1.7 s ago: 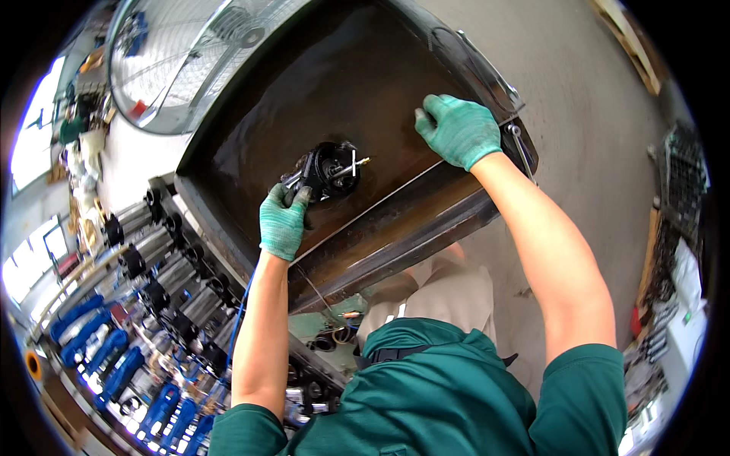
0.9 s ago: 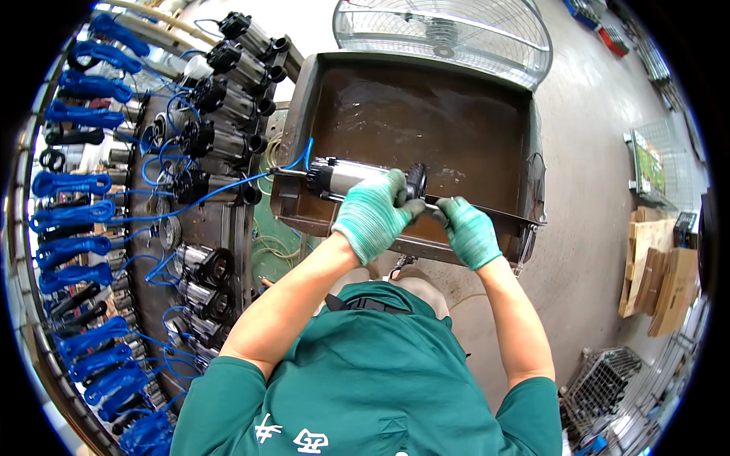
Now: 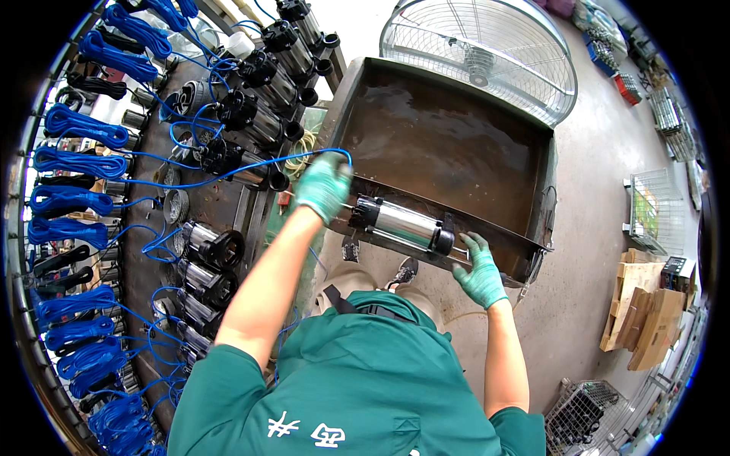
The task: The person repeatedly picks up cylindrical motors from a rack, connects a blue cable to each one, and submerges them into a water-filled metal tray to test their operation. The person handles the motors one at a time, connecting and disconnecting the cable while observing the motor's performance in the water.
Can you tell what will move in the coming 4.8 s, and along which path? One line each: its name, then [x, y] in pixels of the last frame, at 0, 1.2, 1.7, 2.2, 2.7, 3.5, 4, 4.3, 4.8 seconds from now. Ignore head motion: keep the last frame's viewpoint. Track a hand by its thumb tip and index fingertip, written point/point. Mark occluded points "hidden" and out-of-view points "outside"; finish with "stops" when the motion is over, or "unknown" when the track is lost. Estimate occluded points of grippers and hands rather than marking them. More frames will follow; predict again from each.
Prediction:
T-handle socket wrench: hidden [338, 201] [341, 203] [341, 204] [341, 204] [340, 203] [339, 202] [340, 202] [326, 187]
left hand: [349, 168]/[343, 157] [327, 206]/[330, 189] [336, 188]/[334, 197] [326, 212]/[332, 198] [333, 209]/[336, 193] [326, 211]/[330, 197] [330, 200]/[334, 189] [327, 192]/[331, 196] [311, 176]/[308, 193]
right hand: [455, 266]/[464, 235] [443, 218]/[444, 215] stops

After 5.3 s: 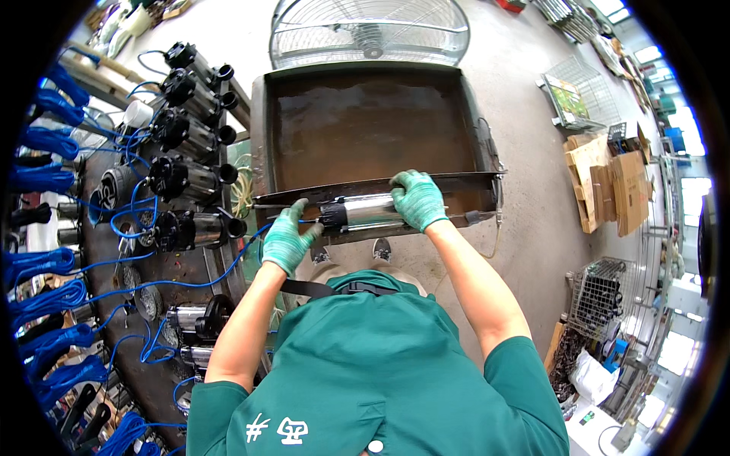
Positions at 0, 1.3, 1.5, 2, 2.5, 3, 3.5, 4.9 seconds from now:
steel and black pump motor with blue cable: [367, 211] [361, 207] [360, 208] [358, 208] [360, 207] [362, 207] [367, 207] [427, 199]
cross-shaped metal air fitting: hidden [422, 206] [423, 207] [418, 206] [425, 207] [421, 207] [443, 201] hidden
left hand: [317, 227]/[303, 201] [337, 236]/[323, 207] [336, 236]/[322, 207] [336, 235]/[320, 206] [336, 235]/[321, 206] [336, 235]/[322, 205] [274, 228]/[255, 215] [326, 215]/[330, 224]
right hand: [397, 188]/[396, 184] [424, 205]/[425, 216] [429, 206]/[423, 205] [425, 216]/[420, 213] [432, 192]/[427, 208] [425, 217]/[418, 211] [456, 203]/[452, 197] [449, 196]/[449, 186]

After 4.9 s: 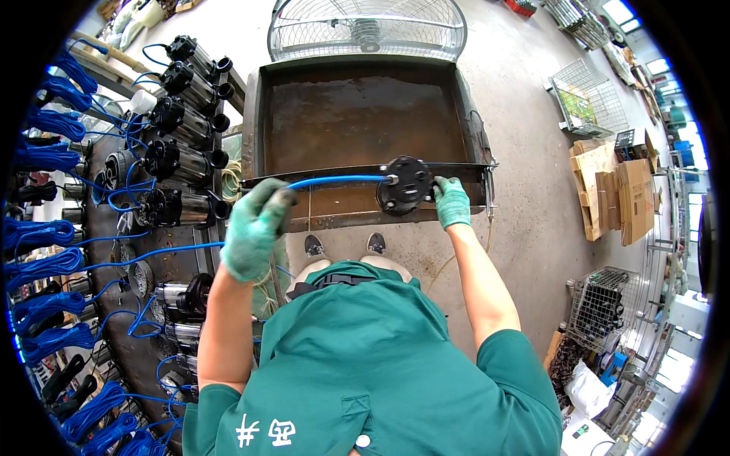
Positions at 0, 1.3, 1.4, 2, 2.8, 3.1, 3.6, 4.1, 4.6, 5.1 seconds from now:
steel and black pump motor with blue cable: [405, 186] [333, 198] [334, 197] [404, 189] [406, 187] [405, 187] [345, 197] [217, 244] [179, 254] [177, 254]
left hand: [288, 191]/[295, 201] [236, 207]/[244, 212] [228, 208]/[239, 214] [301, 180]/[310, 192] [310, 188]/[317, 198] [306, 189]/[314, 199] [232, 216]/[242, 221] [145, 253]/[147, 258] [139, 262]/[143, 265] [139, 222]/[147, 213]
right hand: [436, 188]/[436, 178] [369, 187]/[377, 176] [375, 187]/[382, 177] [430, 191]/[432, 190] [430, 192]/[432, 191] [432, 194]/[433, 189] [405, 185]/[396, 167] [242, 236]/[243, 218] [179, 260]/[186, 247] [254, 218]/[257, 220]

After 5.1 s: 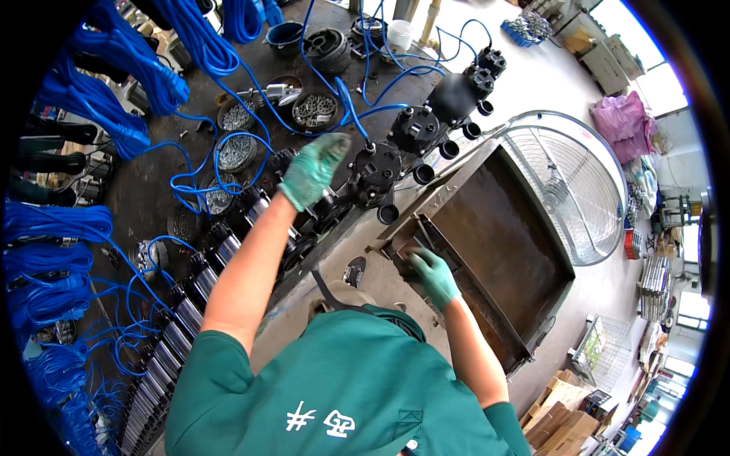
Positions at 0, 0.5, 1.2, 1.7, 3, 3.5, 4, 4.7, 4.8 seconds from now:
steel and black pump motor with blue cable: [375, 174] [400, 205] [458, 302] [453, 295] [442, 280] stops
cross-shaped metal air fitting: hidden hidden hidden hidden [501, 345] [480, 332] [478, 332] [473, 324] [474, 324]
left hand: [348, 145]/[350, 141] [419, 189]/[416, 210] [447, 248]/[443, 259] [417, 248]/[406, 261] [429, 284]/[425, 258] stops
right hand: [413, 256]/[405, 253] [459, 314]/[451, 310] [489, 337]/[491, 327] [488, 320]/[496, 312] [503, 358]/[503, 352] [484, 337]/[482, 332] [488, 333]/[485, 331] [486, 322]/[481, 322] [486, 322]/[480, 323]

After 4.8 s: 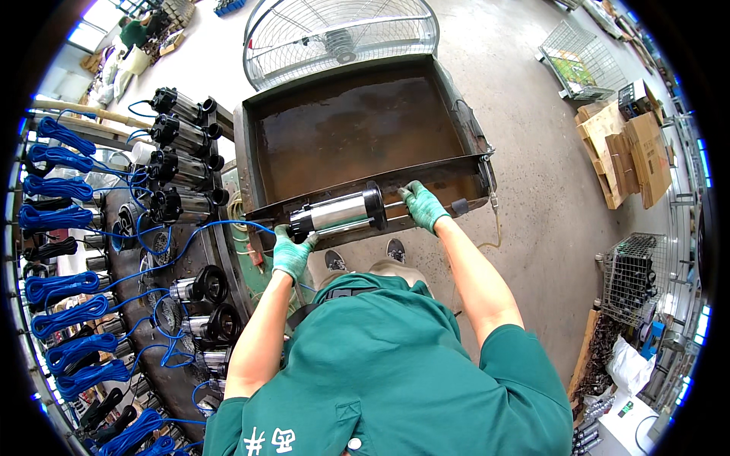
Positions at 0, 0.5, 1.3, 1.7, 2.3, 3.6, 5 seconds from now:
metal air gun with hose: [488, 176] [488, 176] [488, 176] [488, 176] [488, 176] [488, 176] [438, 213]
right hand: [399, 191]/[403, 195] [403, 191]/[412, 214] [401, 193]/[410, 202] [410, 194]/[410, 207] [412, 201]/[409, 194] [402, 188]/[397, 201] [425, 192]/[422, 196]

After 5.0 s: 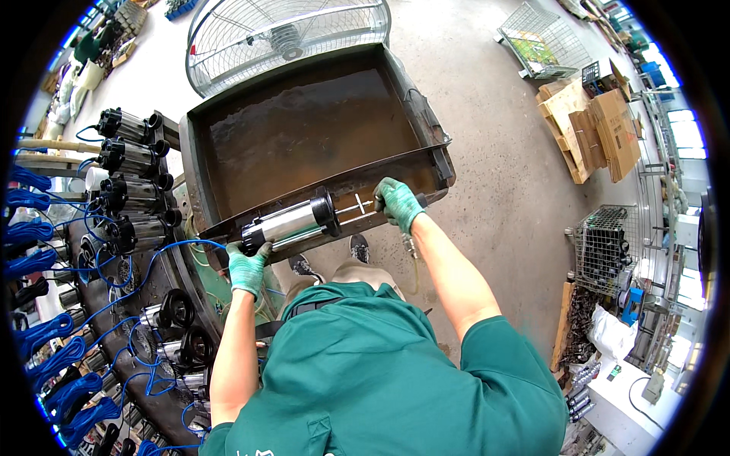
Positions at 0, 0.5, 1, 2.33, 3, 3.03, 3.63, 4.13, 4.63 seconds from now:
steel and black pump motor with blue cable: [287, 222] [287, 224] [287, 222] [300, 219] stops
T-handle socket wrench: hidden hidden hidden hidden [221, 234] [221, 234] [220, 250] [235, 246] [234, 248]
metal air gun with hose: [394, 212] [385, 214] [384, 213] [430, 173] stops
left hand: [269, 245]/[245, 242] [269, 246]/[242, 243] [268, 244]/[244, 243] [241, 245]/[237, 237] [209, 237]/[210, 236] [210, 236]/[211, 235] [213, 251]/[213, 251] [224, 244]/[227, 245] [231, 251]/[236, 241]
right hand: [379, 190]/[376, 195] [375, 193]/[369, 198] [373, 191]/[368, 198] [354, 165]/[360, 157] [312, 186]/[314, 181] stops

